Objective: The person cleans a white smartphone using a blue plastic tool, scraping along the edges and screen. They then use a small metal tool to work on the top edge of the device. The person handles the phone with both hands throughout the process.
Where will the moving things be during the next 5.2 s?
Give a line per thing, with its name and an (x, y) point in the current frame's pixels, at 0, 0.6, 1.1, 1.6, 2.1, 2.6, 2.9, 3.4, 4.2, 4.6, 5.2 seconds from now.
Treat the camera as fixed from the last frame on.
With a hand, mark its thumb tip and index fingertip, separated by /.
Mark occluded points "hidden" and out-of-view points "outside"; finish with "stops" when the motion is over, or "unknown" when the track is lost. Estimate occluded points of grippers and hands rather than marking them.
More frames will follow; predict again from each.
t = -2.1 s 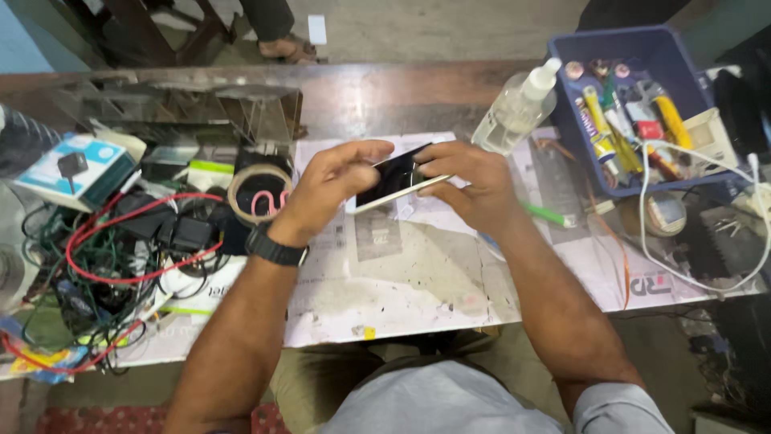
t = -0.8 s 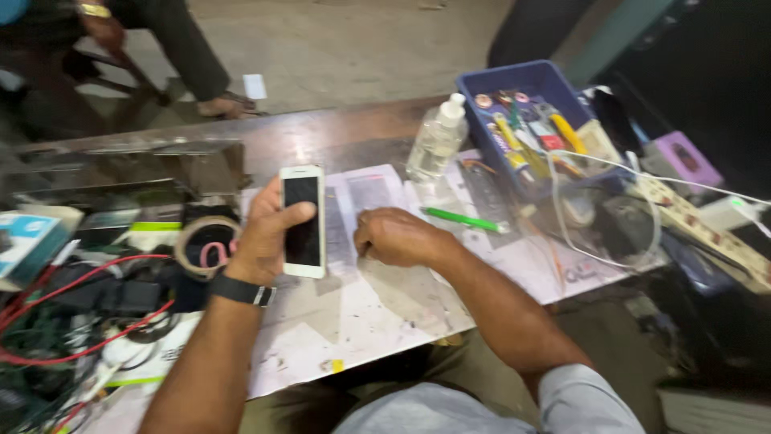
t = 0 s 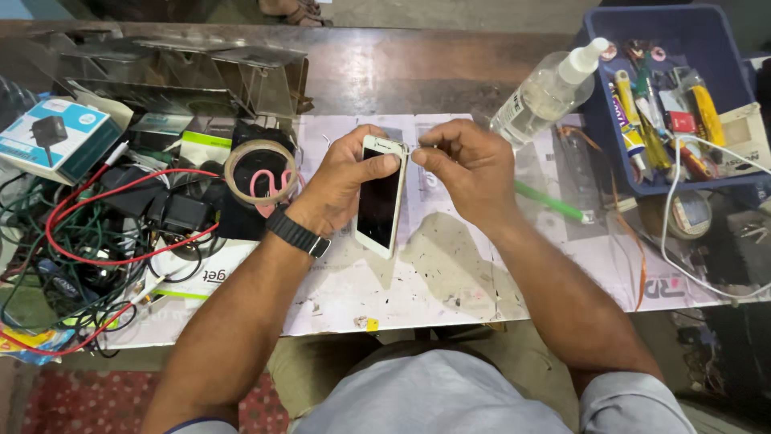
white smartphone: (381, 197) (380, 191) (384, 193) (389, 189) (379, 179) (378, 188) stops
small metal SIM tray: (411, 152) (412, 154) (414, 158) (426, 158) (424, 158) (426, 146) (423, 148) (420, 152) stops
left hand: (394, 158)/(391, 144) (388, 153)/(382, 145) (390, 153)/(385, 143) (401, 159)/(388, 145) (388, 143)/(375, 128) (382, 146)/(381, 140) (382, 147)/(379, 141) (386, 150)/(377, 138) (378, 147)/(380, 140) (382, 151)/(380, 142) (385, 152)/(376, 140)
right hand: (420, 154)/(423, 141) (424, 157)/(427, 149) (425, 157)/(431, 150) (429, 157)/(436, 149) (433, 153)/(427, 139) (431, 151)/(433, 144) (427, 157)/(427, 143) (432, 158)/(435, 145) (428, 166)/(431, 161) (431, 160)/(433, 155) (429, 161)/(436, 142)

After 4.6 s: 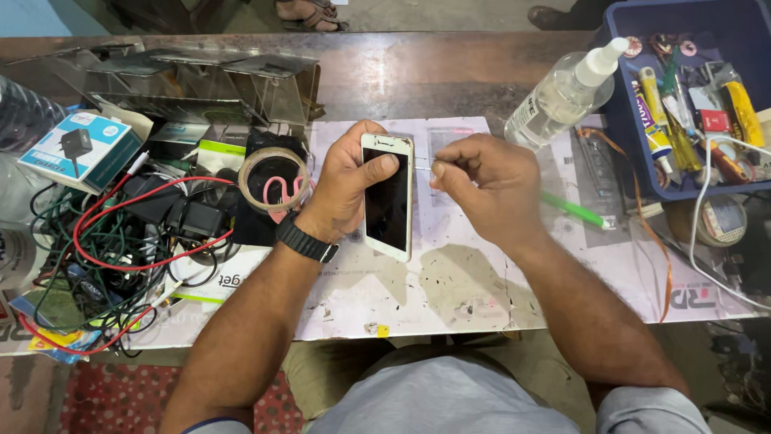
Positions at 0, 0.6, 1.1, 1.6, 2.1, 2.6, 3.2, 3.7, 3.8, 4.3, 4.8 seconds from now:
left hand: (390, 158)/(389, 148) (394, 159)/(385, 146) (392, 164)/(389, 150) (391, 161)/(400, 151) (393, 162)/(400, 155) (391, 161)/(401, 152) (389, 165)/(399, 153) (394, 160)/(391, 148) (394, 160)/(388, 147) (401, 158)/(383, 147) (408, 160)/(387, 149)
right hand: (441, 167)/(442, 161) (439, 167)/(446, 148) (429, 184)/(451, 148) (419, 191)/(430, 155) (423, 187)/(430, 154) (424, 191)/(432, 148) (418, 198)/(429, 147) (430, 177)/(437, 150) (430, 174)/(436, 150) (438, 164)/(445, 152) (437, 162)/(441, 152)

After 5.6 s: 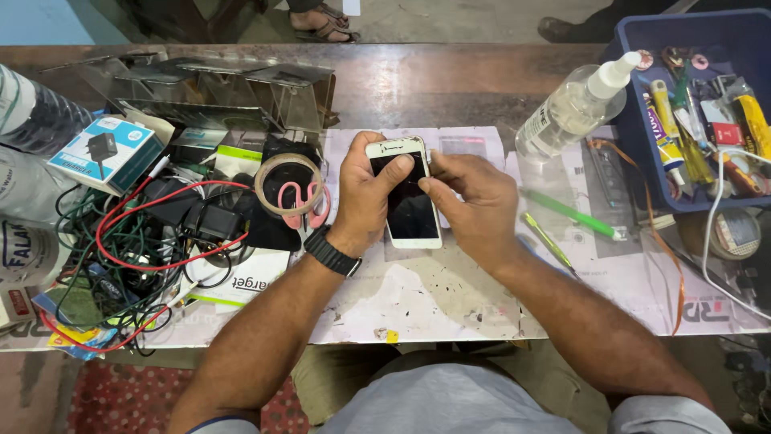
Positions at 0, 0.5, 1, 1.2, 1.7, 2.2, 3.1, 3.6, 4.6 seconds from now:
white smartphone: (406, 194) (405, 196) (402, 206) (399, 208) (396, 206) (391, 190) (393, 189) (432, 180) (400, 236)
left hand: (405, 158)/(392, 148) (406, 161)/(393, 149) (395, 158)/(396, 152) (391, 159)/(396, 153) (387, 156)/(395, 152) (387, 147)/(379, 146) (350, 148)/(381, 131) (382, 141)/(396, 128) (373, 130)/(360, 120)
right hand: (427, 186)/(433, 155) (425, 186)/(427, 159) (410, 208)/(419, 168) (402, 215)/(413, 175) (397, 219)/(411, 175) (405, 202)/(416, 165) (401, 203)/(421, 158) (469, 177)/(398, 178) (398, 243)/(425, 209)

